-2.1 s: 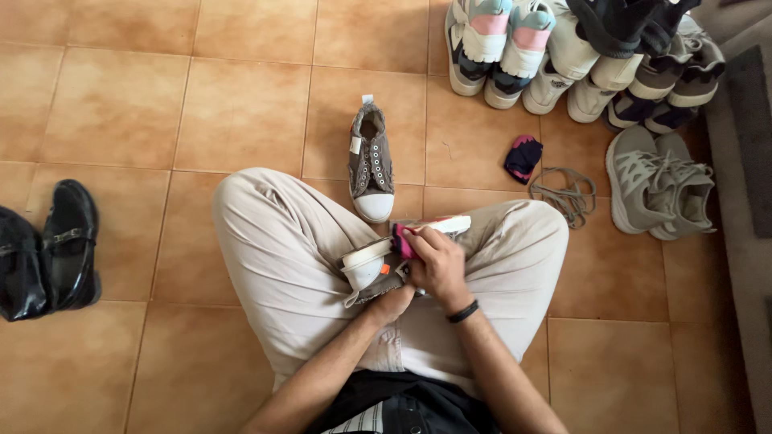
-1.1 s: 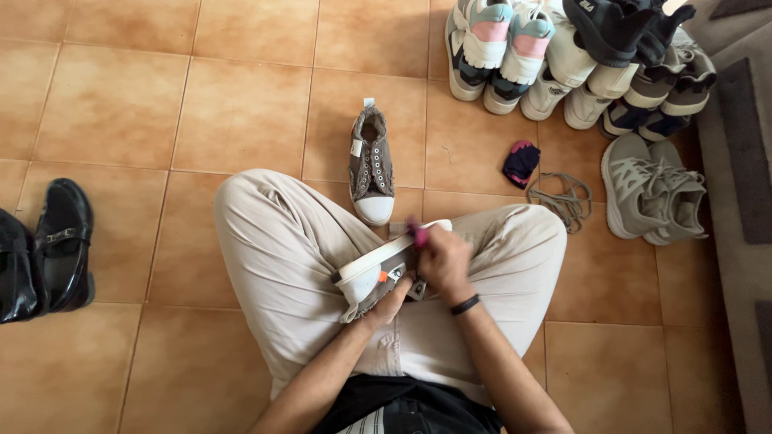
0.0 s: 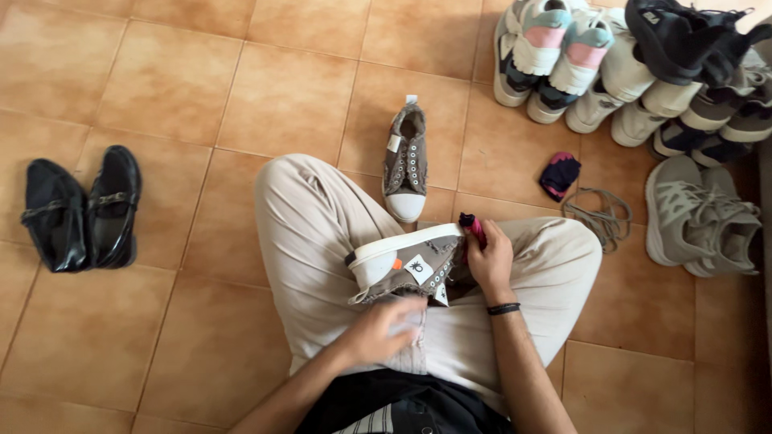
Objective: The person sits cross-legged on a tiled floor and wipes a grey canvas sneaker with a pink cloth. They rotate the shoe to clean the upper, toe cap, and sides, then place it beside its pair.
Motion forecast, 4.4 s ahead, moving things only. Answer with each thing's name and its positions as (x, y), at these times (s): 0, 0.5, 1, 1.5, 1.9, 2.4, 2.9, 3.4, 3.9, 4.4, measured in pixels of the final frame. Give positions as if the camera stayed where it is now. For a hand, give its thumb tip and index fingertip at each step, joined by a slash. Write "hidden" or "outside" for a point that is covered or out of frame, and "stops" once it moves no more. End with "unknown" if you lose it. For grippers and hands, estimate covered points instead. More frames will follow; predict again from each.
grey canvas sneaker with white toe cap: (408, 264) (397, 261) (399, 262) (402, 261) (412, 259) (412, 267) (438, 261) (442, 234) (447, 243) (439, 232)
pink and navy cloth: (473, 229) (414, 243) (423, 240) (413, 253) (438, 232) (445, 235) (497, 227) (488, 232) (487, 245) (468, 245)
left hand: (410, 334)/(418, 308) (384, 291)/(369, 248) (379, 280)/(376, 252) (387, 276)/(381, 254) (383, 279)/(385, 253) (391, 277)/(385, 251) (421, 251)/(433, 223) (434, 245)/(437, 232) (443, 224)/(453, 225) (449, 254)/(451, 241)
right hand: (469, 229)/(477, 231) (416, 254)/(416, 250) (430, 250)/(421, 233) (422, 261)/(418, 259) (441, 240)/(436, 231) (444, 232)/(442, 230) (496, 227)/(489, 216) (482, 233)/(483, 222) (487, 253)/(488, 235) (479, 251)/(475, 228)

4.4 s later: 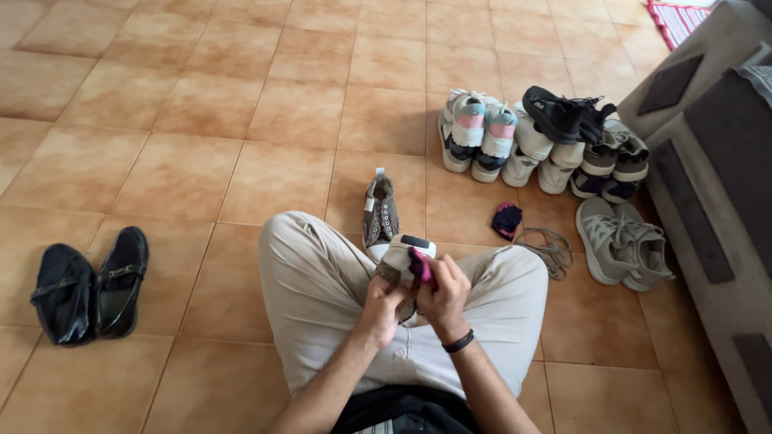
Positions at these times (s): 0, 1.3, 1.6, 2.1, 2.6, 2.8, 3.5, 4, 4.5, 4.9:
grey canvas sneaker with white toe cap: (399, 268) (379, 281) (412, 284) (388, 297) (378, 299) (371, 301) (352, 296) (347, 300) (350, 306) (351, 309)
pink and navy cloth: (420, 268) (392, 290) (478, 282) (407, 327) (386, 323) (391, 312) (350, 316) (363, 298) (391, 280) (382, 293)
left hand: (411, 286)/(410, 274) (384, 301)/(385, 281) (411, 291)/(416, 280) (388, 301)/(383, 321) (360, 296)/(353, 325) (344, 294)/(337, 322) (317, 294)/(318, 314) (317, 305)/(317, 326) (318, 317)/(318, 335) (322, 324)/(319, 341)
right hand: (429, 272)/(422, 252) (403, 295)/(393, 286) (469, 281)/(467, 274) (412, 336)/(406, 316) (389, 336)/(387, 323) (390, 323)/(389, 316) (361, 330)/(349, 304) (371, 305)/(370, 305) (400, 282)/(398, 283) (391, 295)/(392, 292)

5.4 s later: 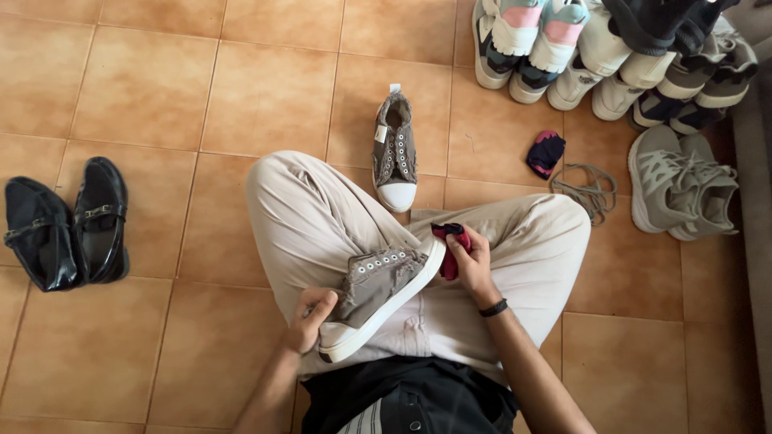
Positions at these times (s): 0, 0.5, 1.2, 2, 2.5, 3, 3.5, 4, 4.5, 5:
grey canvas sneaker with white toe cap: (380, 289) (385, 293) (400, 309) (430, 299) (439, 302) (455, 272) (461, 277) (497, 198) (454, 144) (445, 168)
pink and navy cloth: (451, 245) (415, 305) (459, 247) (504, 245) (510, 246) (547, 258) (522, 256) (580, 195) (495, 129) (510, 119)
left hand: (330, 298)/(342, 297) (387, 317)/(382, 297) (420, 347)/(427, 309) (428, 308)/(435, 303) (392, 284)/(435, 284) (457, 270)/(475, 263) (434, 242)/(465, 251) (511, 182)/(533, 190) (475, 140)/(491, 138) (468, 153)/(488, 156)
right hand: (449, 238)/(441, 237) (422, 314)/(415, 291) (460, 252)/(454, 246) (490, 252)/(500, 237) (492, 252)/(503, 237) (553, 263)/(557, 251) (520, 255)/(521, 249) (586, 195)/(599, 185) (501, 143)/(502, 131) (508, 130)/(507, 121)

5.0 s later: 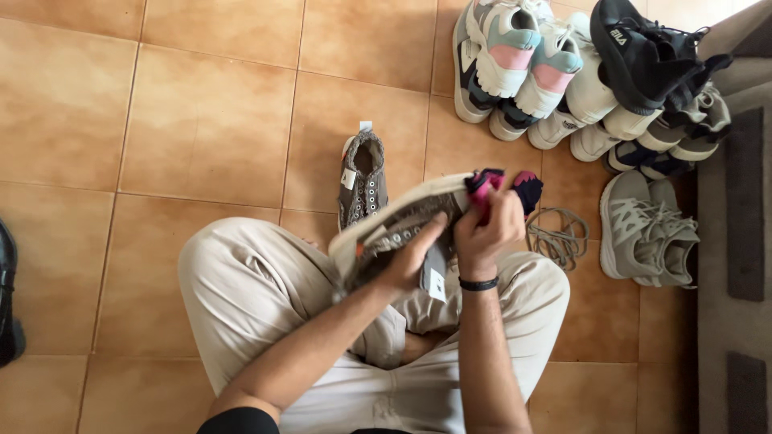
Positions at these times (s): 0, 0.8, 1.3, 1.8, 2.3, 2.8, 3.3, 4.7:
grey canvas sneaker with white toe cap: (404, 229) (421, 222) (440, 248) (441, 243) (446, 247) (460, 255) (443, 252) (450, 242)
pink and navy cloth: (484, 189) (490, 184) (545, 193) (514, 235) (501, 257) (524, 269) (548, 258) (465, 275)
left hand: (431, 215)/(455, 218) (425, 202)/(460, 205) (437, 214)/(468, 223) (416, 208)/(476, 218) (428, 227)/(475, 230) (428, 217)/(481, 225) (458, 238)/(496, 243) (418, 209)/(483, 225)
right hand: (480, 201)/(481, 192) (491, 197)/(487, 196) (543, 200)/(541, 208) (516, 254)/(514, 248) (514, 253)/(513, 253) (531, 275)/(531, 265) (554, 264)/(561, 248) (472, 289)/(472, 290)

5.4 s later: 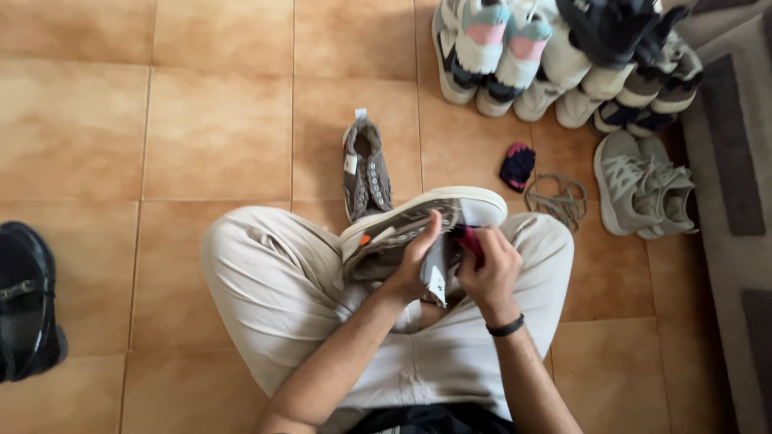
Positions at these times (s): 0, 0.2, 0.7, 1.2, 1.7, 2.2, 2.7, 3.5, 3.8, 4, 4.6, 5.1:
grey canvas sneaker with white toe cap: (414, 235) (440, 257) (421, 224) (415, 227) (420, 234) (411, 236) (416, 231) (411, 228) (409, 233) (414, 217) (452, 200) (460, 213)
pink and navy cloth: (469, 242) (484, 253) (453, 184) (448, 189) (447, 193) (429, 199) (430, 195) (434, 201) (420, 185) (483, 178) (463, 223) (485, 256)
left hand: (431, 215)/(465, 238) (434, 223)/(477, 237) (418, 194)/(437, 195) (436, 215)/(435, 221) (432, 227)/(430, 217) (431, 227)/(433, 218) (433, 219)/(433, 210) (427, 221)/(426, 211) (427, 219)/(427, 201) (421, 202)/(432, 202) (408, 188)/(464, 190) (408, 192)/(477, 188)
right hand: (473, 244)/(470, 236) (481, 254)/(489, 248) (451, 187)/(457, 177) (445, 192)/(450, 184) (449, 197)/(449, 191) (438, 201)/(434, 197) (438, 198)/(435, 193) (444, 203)/(438, 198) (432, 184)/(429, 180) (477, 171)/(482, 169) (471, 223)/(471, 213) (497, 264)/(495, 257)

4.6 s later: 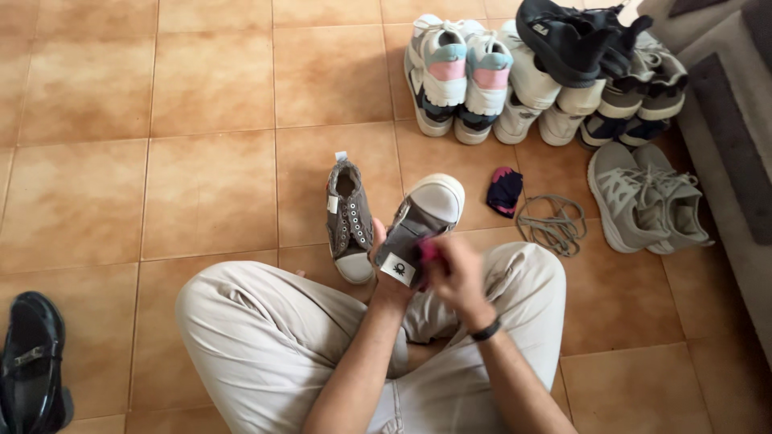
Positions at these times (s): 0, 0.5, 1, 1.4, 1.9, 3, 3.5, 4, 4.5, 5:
grey canvas sneaker with white toe cap: (416, 229) (415, 246) (414, 260) (418, 278) (411, 270) (390, 299) (394, 296) (385, 310) stops
pink and navy cloth: (429, 253) (442, 292) (466, 335) (376, 372) (389, 371) (455, 272) (370, 330) (395, 319) (433, 300) (413, 309)
left hand: (371, 220)/(426, 218) (359, 228)/(429, 219) (365, 253)/(422, 237) (361, 258)/(439, 247) (377, 256)/(425, 252) (388, 308)/(390, 294) (395, 328)/(405, 321) (394, 336)/(395, 317) (398, 341)/(400, 315) (402, 337)/(407, 318)
right hand: (439, 252)/(436, 242) (460, 298)/(451, 294) (478, 335)/(465, 337) (398, 381)/(380, 374) (408, 381)/(396, 374) (457, 274)/(458, 267) (386, 336)/(379, 331) (410, 324)/(402, 320) (437, 304)/(432, 300) (422, 311)/(415, 307)

